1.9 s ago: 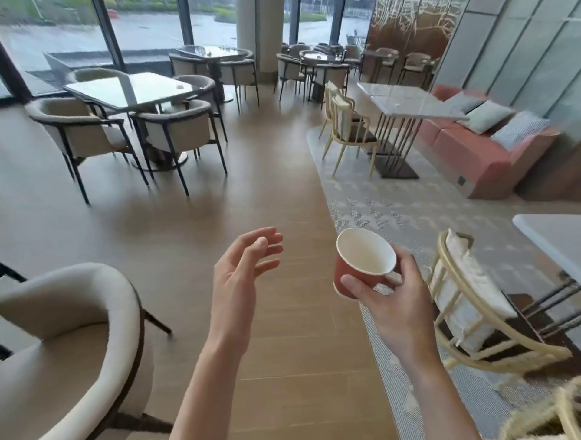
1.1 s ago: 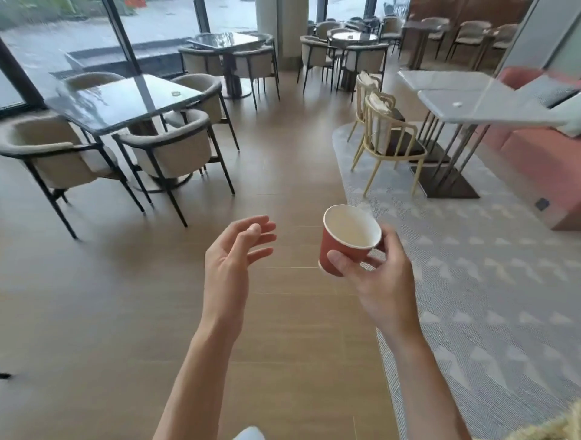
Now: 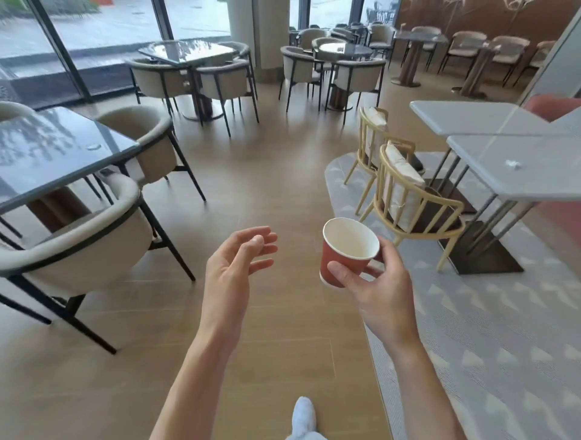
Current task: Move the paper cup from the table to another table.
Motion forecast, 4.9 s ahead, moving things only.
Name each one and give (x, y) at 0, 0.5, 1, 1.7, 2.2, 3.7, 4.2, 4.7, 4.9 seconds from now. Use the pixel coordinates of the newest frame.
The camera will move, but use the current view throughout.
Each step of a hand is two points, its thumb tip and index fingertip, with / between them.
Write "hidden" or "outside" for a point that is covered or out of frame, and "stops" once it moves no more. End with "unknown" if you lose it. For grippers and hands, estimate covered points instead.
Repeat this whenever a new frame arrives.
red paper cup: (348, 251) (311, 119) (293, 67) (310, 27) (309, 22) (380, 12) (408, 9) (428, 7) (431, 9)
left hand: (258, 239)/(273, 232) (256, 109)/(263, 110) (255, 52)/(261, 54) (283, 15)/(287, 16) (290, 11)/(294, 13) (369, 7)/(372, 8) (399, 3)/(401, 3) (417, 3)/(420, 3) (421, 5)/(424, 6)
right hand: (328, 265)/(357, 234) (301, 125)/(317, 113) (286, 71)/(299, 65) (304, 30)/(313, 25) (304, 22)/(313, 21) (376, 11)/(383, 12) (405, 9)/(411, 9) (425, 7)/(430, 7) (428, 9)/(433, 9)

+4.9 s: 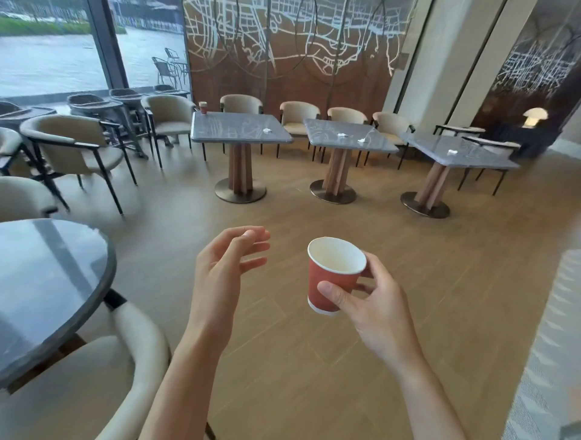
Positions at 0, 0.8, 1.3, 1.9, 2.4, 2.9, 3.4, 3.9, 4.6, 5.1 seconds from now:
red paper cup: (334, 273) (279, 125) (254, 112) (211, 98) (173, 91) (155, 86) (162, 79) (188, 79) (206, 97) (204, 104)
left hand: (248, 236)/(265, 236) (242, 108)/(249, 108) (224, 101)/(230, 101) (185, 90)/(189, 90) (152, 80)/(155, 80) (134, 75)/(137, 76) (146, 70)/(148, 70) (175, 70)/(177, 71) (204, 85)/(205, 87) (204, 96)/(205, 97)
right hand: (320, 287)/(338, 254) (274, 123)/(280, 116) (251, 111)/(254, 104) (207, 95)/(211, 92) (168, 89)/(173, 85) (150, 86)/(154, 80) (156, 77)/(163, 75) (184, 79)/(190, 74) (200, 95)/(209, 94) (199, 102)/(208, 102)

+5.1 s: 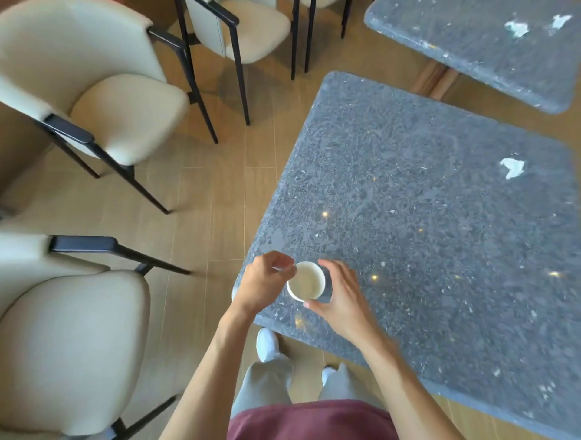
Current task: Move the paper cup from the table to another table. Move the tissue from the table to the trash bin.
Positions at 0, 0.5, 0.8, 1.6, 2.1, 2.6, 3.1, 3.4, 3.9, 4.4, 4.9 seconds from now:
crumpled white tissue: (513, 168) (513, 168) (513, 168) (513, 168) (513, 168) (513, 168) (513, 168) (513, 168) (513, 168) (511, 174) (525, 179)
left hand: (293, 267)/(294, 263) (299, 262)/(303, 261) (416, 262)/(421, 265) outside outside outside outside outside outside (529, 170)/(521, 171) (551, 175)/(555, 165)
right hand: (305, 305)/(318, 264) (324, 288)/(337, 258) (461, 300)/(482, 279) outside outside outside outside outside outside (528, 180)/(506, 173) (530, 179)/(525, 178)

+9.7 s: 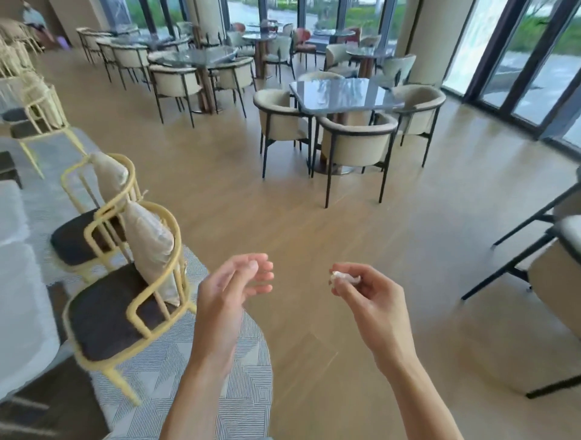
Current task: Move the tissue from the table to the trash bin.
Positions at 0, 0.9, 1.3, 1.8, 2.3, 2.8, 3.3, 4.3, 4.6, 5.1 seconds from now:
crumpled white tissue: (343, 279) (298, 114) (268, 76) (228, 72) (201, 59) (178, 44) (155, 41) (123, 31) (110, 32) (99, 28)
left hand: (250, 267)/(265, 263) (258, 110)/(263, 113) (235, 78)/(238, 78) (202, 76)/(205, 75) (181, 56)/(183, 58) (160, 39)/(162, 42) (136, 37)/(139, 39) (106, 28)/(108, 30) (93, 29)/(95, 32) (83, 25)/(85, 27)
right hand: (339, 277)/(334, 272) (295, 115)/(293, 111) (267, 77)/(265, 74) (227, 73)/(225, 71) (200, 59)/(199, 57) (177, 45)/(176, 43) (154, 42)/(153, 40) (122, 31)/(121, 30) (109, 33)/(108, 31) (99, 28)/(98, 27)

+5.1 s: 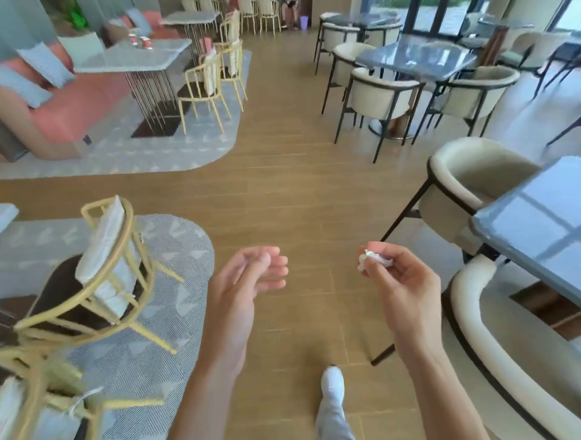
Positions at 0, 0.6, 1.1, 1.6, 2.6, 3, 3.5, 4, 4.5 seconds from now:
crumpled white tissue: (373, 259) (348, 102) (321, 52) (306, 44) (287, 8) (295, 9) (295, 4) outside outside
left hand: (264, 260)/(278, 257) (298, 94)/(304, 99) (273, 42)/(278, 43) (275, 35)/(278, 38) (268, 5)/(271, 7) (276, 9)/(279, 8) (280, 3)/(282, 3) outside outside
right hand: (371, 258)/(366, 252) (345, 103)/(344, 97) (320, 53)/(319, 50) (305, 44)/(304, 41) (287, 9)/(286, 7) (294, 9)/(294, 8) (295, 4)/(294, 3) outside outside

